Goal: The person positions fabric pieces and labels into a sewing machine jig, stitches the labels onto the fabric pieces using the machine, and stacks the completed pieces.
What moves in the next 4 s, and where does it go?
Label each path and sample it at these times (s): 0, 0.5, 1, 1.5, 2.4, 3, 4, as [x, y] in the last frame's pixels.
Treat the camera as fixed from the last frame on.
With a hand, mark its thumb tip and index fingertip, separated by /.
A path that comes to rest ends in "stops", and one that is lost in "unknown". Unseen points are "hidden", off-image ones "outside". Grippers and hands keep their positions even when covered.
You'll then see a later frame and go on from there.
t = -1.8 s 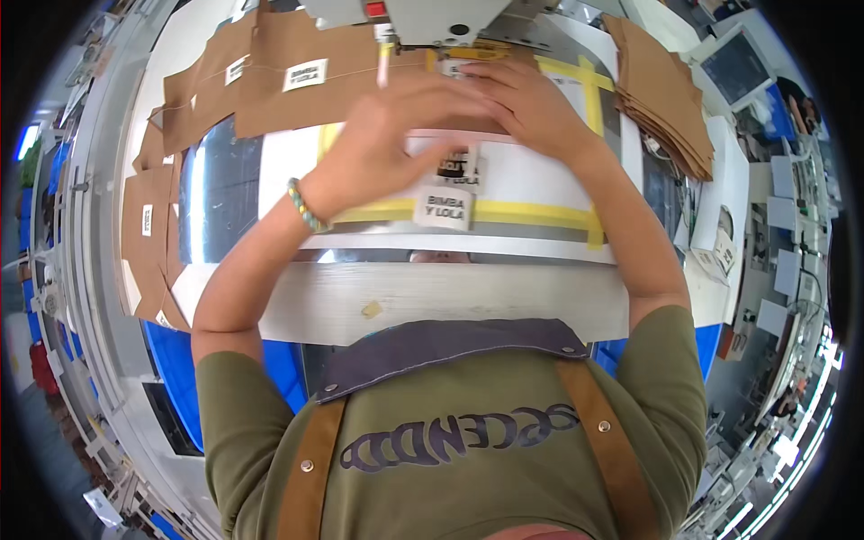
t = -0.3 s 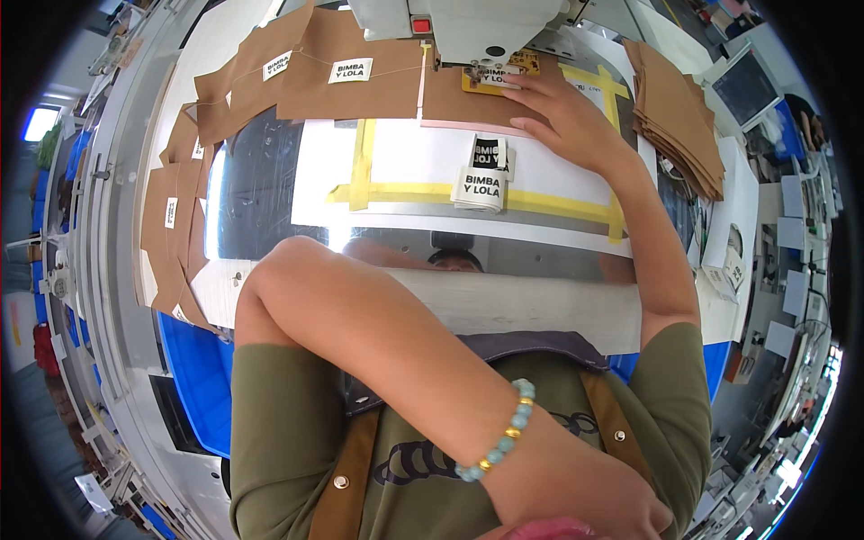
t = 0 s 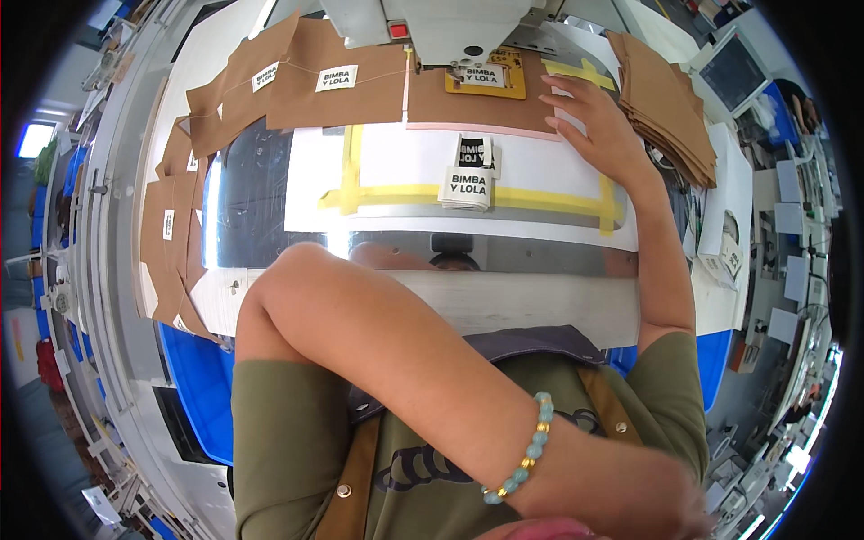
brown fabric piece with sewn label: [473, 97] [456, 116] [458, 118] [462, 118] [448, 99] [475, 113] [318, 96]
brown fabric piece with sewn label: [337, 81] [337, 81] [337, 81] [337, 81] [337, 81] [337, 81] [237, 112]
left hand: outside/[651, 537] [419, 122]/[433, 97] [443, 120]/[449, 98] [442, 118]/[456, 94] [396, 115]/[404, 71] [439, 121]/[431, 102] [279, 133]/[277, 118]
right hand: [553, 123]/[546, 99] [564, 114]/[559, 97] [565, 114]/[561, 101] [573, 109]/[567, 97] [536, 127]/[526, 112] [523, 148]/[522, 130] [546, 152]/[555, 156]

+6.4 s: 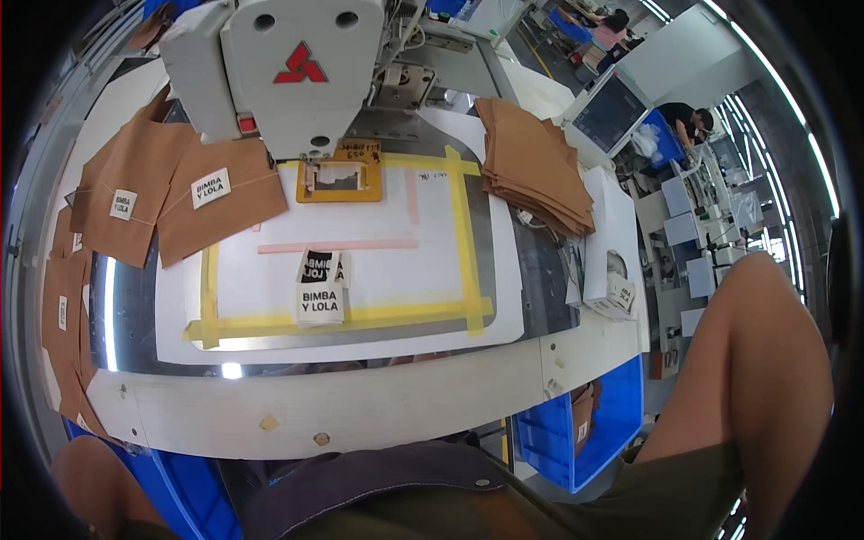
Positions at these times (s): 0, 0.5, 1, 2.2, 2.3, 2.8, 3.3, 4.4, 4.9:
brown fabric piece: [529, 151] [529, 151] [534, 153] [532, 154] [532, 156] [531, 155] [531, 151] [446, 166] [430, 178]
right hand: outside [737, 230]/[727, 168] [474, 175]/[483, 169] [472, 166]/[474, 168] [472, 170]/[474, 166] [496, 173]/[501, 167] [520, 150]/[516, 148] [497, 206]/[485, 182] [539, 173]/[535, 151]

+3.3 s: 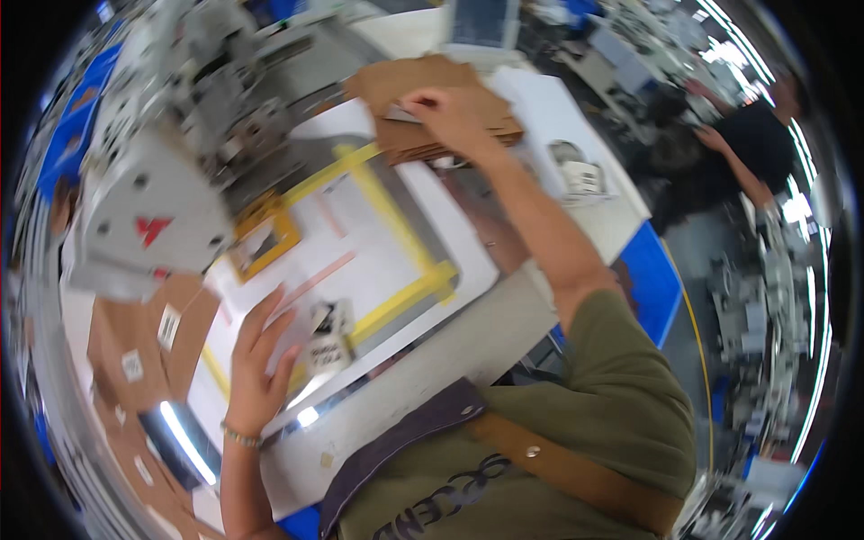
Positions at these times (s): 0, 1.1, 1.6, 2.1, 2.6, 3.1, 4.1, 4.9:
brown fabric piece: [419, 97] [344, 166] [336, 187] [312, 233] [266, 258] [265, 267] [265, 268] [250, 279]
brown fabric piece: hidden hidden [393, 144] [427, 129] stops
left hand: [292, 351]/[290, 311] [302, 248]/[305, 241] [297, 260]/[300, 249] [267, 317]/[270, 297] [251, 335]/[248, 305] [264, 349]/[249, 313] [267, 352]/[243, 312] [257, 349]/[239, 314]
right hand: [407, 103]/[404, 102] [416, 168]/[390, 155] [438, 112]/[421, 95] [455, 146]/[443, 110] [350, 267]/[327, 219] [365, 273]/[338, 230] [368, 272]/[340, 239] [338, 317]/[317, 308]

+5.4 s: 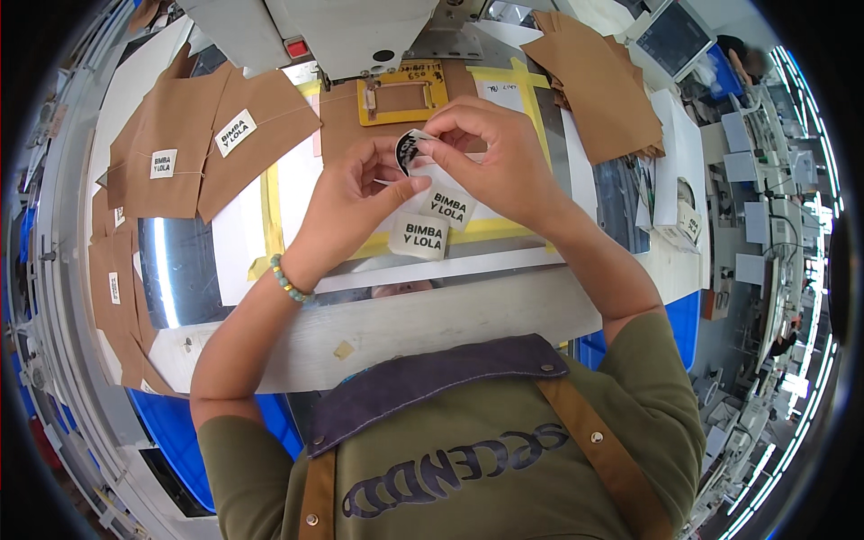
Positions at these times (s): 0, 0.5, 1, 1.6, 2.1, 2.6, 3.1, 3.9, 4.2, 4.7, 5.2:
white BIMBA Y LOLA label: [413, 151] [405, 130] [397, 98] [401, 96] [394, 99] [392, 99] [391, 89] [370, 94] stops
left hand: [418, 183]/[410, 147] [367, 154]/[380, 134] [355, 139]/[371, 119] [369, 144]/[378, 108] [360, 146]/[363, 109] [346, 147]/[349, 105] [324, 165]/[332, 123] [347, 142]/[358, 97] [357, 141]/[366, 96] [363, 144]/[369, 111] [360, 142]/[371, 108]
right hand: [424, 148]/[424, 138] [444, 140]/[424, 131] [435, 118]/[422, 105] [449, 115]/[428, 105] [428, 120]/[390, 113] [432, 117]/[391, 110] [418, 110]/[387, 102] [527, 68]/[518, 48] [525, 67]/[517, 52] [523, 67]/[515, 55] [520, 69]/[511, 59]

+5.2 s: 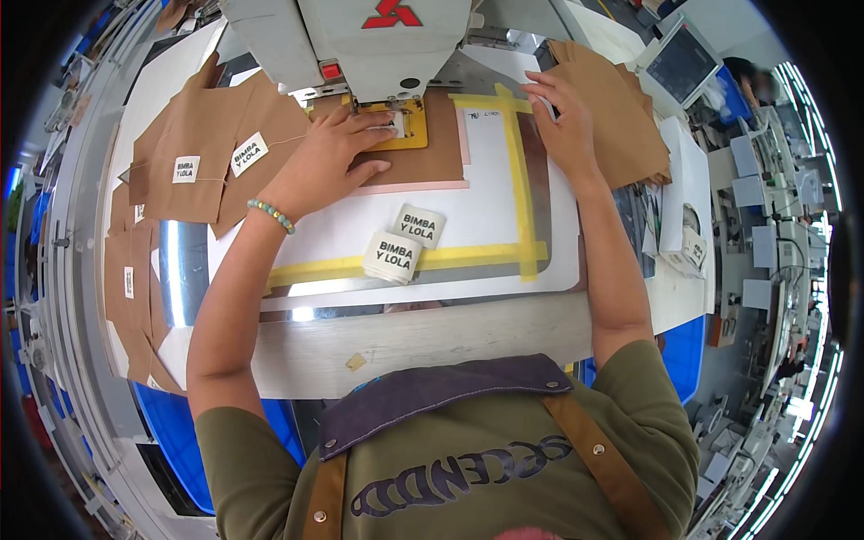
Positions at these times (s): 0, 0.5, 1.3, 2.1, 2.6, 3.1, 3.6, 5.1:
brown fabric piece with sewn label: [254, 154] [254, 154] [254, 154] [254, 154] [165, 160] stops
brown fabric piece: [398, 146] [398, 146] [389, 130] [371, 135] [236, 158] [244, 157] stops
brown fabric piece: [614, 121] [614, 121] [614, 121] [603, 112] [536, 133] [523, 140] [532, 140] [574, 144]
white BIMBA Y LOLA label: [390, 126] [390, 126] [390, 126] [369, 128] [232, 168] [238, 163] stops
left hand: [377, 165]/[389, 132] [376, 144]/[382, 114] [330, 158]/[334, 118] [325, 164]/[324, 155] [188, 211]/[185, 202] [385, 219]/[404, 177] [475, 202]/[501, 167] [495, 180]/[504, 170]
right hand: [531, 98]/[523, 88] [527, 102]/[518, 90] [500, 174]/[491, 143] [590, 141]/[592, 133] [476, 144]/[473, 140] [504, 211]/[511, 163] [529, 191]/[527, 190] [635, 185]/[619, 146]

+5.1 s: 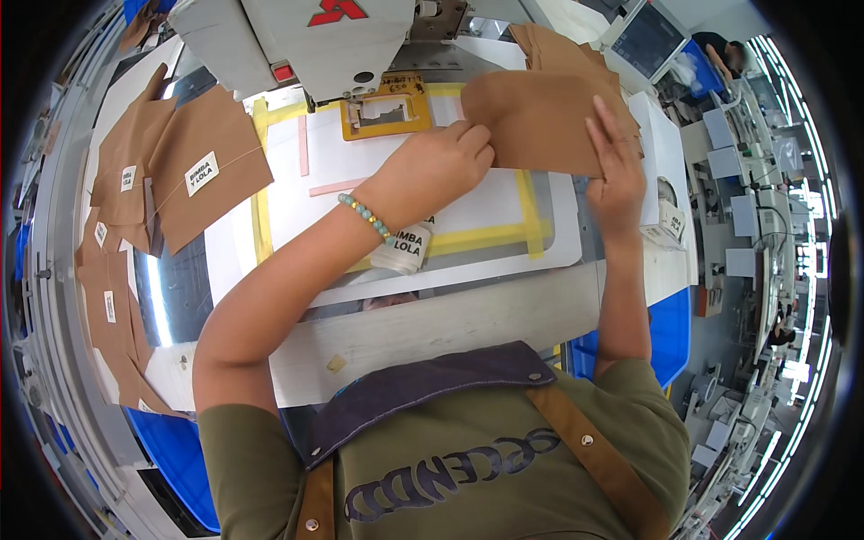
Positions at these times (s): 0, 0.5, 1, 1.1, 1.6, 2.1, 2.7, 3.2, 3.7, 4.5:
brown fabric piece: [540, 121] [520, 122] [510, 90] [531, 72] [512, 112] [404, 132] [384, 137] stops
white BIMBA Y LOLA label: [419, 212] [419, 212] [419, 212] [419, 212] [419, 212] [419, 212] [419, 212] [419, 212] [419, 212] [432, 197]
left hand: [461, 166]/[469, 155] [468, 158]/[471, 151] [461, 160]/[468, 147] [473, 153]/[479, 134] [449, 163]/[447, 154] [331, 184]/[345, 161] [323, 216]/[317, 169] [308, 208]/[301, 159] [322, 223]/[323, 182] [402, 334]/[424, 300]
right hand: [607, 160]/[587, 121] [575, 173]/[557, 143] [581, 104]/[559, 68] [595, 90]/[571, 51] [577, 164]/[564, 130] [483, 149]/[459, 117] [475, 184]/[471, 135] [469, 198]/[456, 155] [470, 200]/[455, 155] [457, 208]/[450, 198]

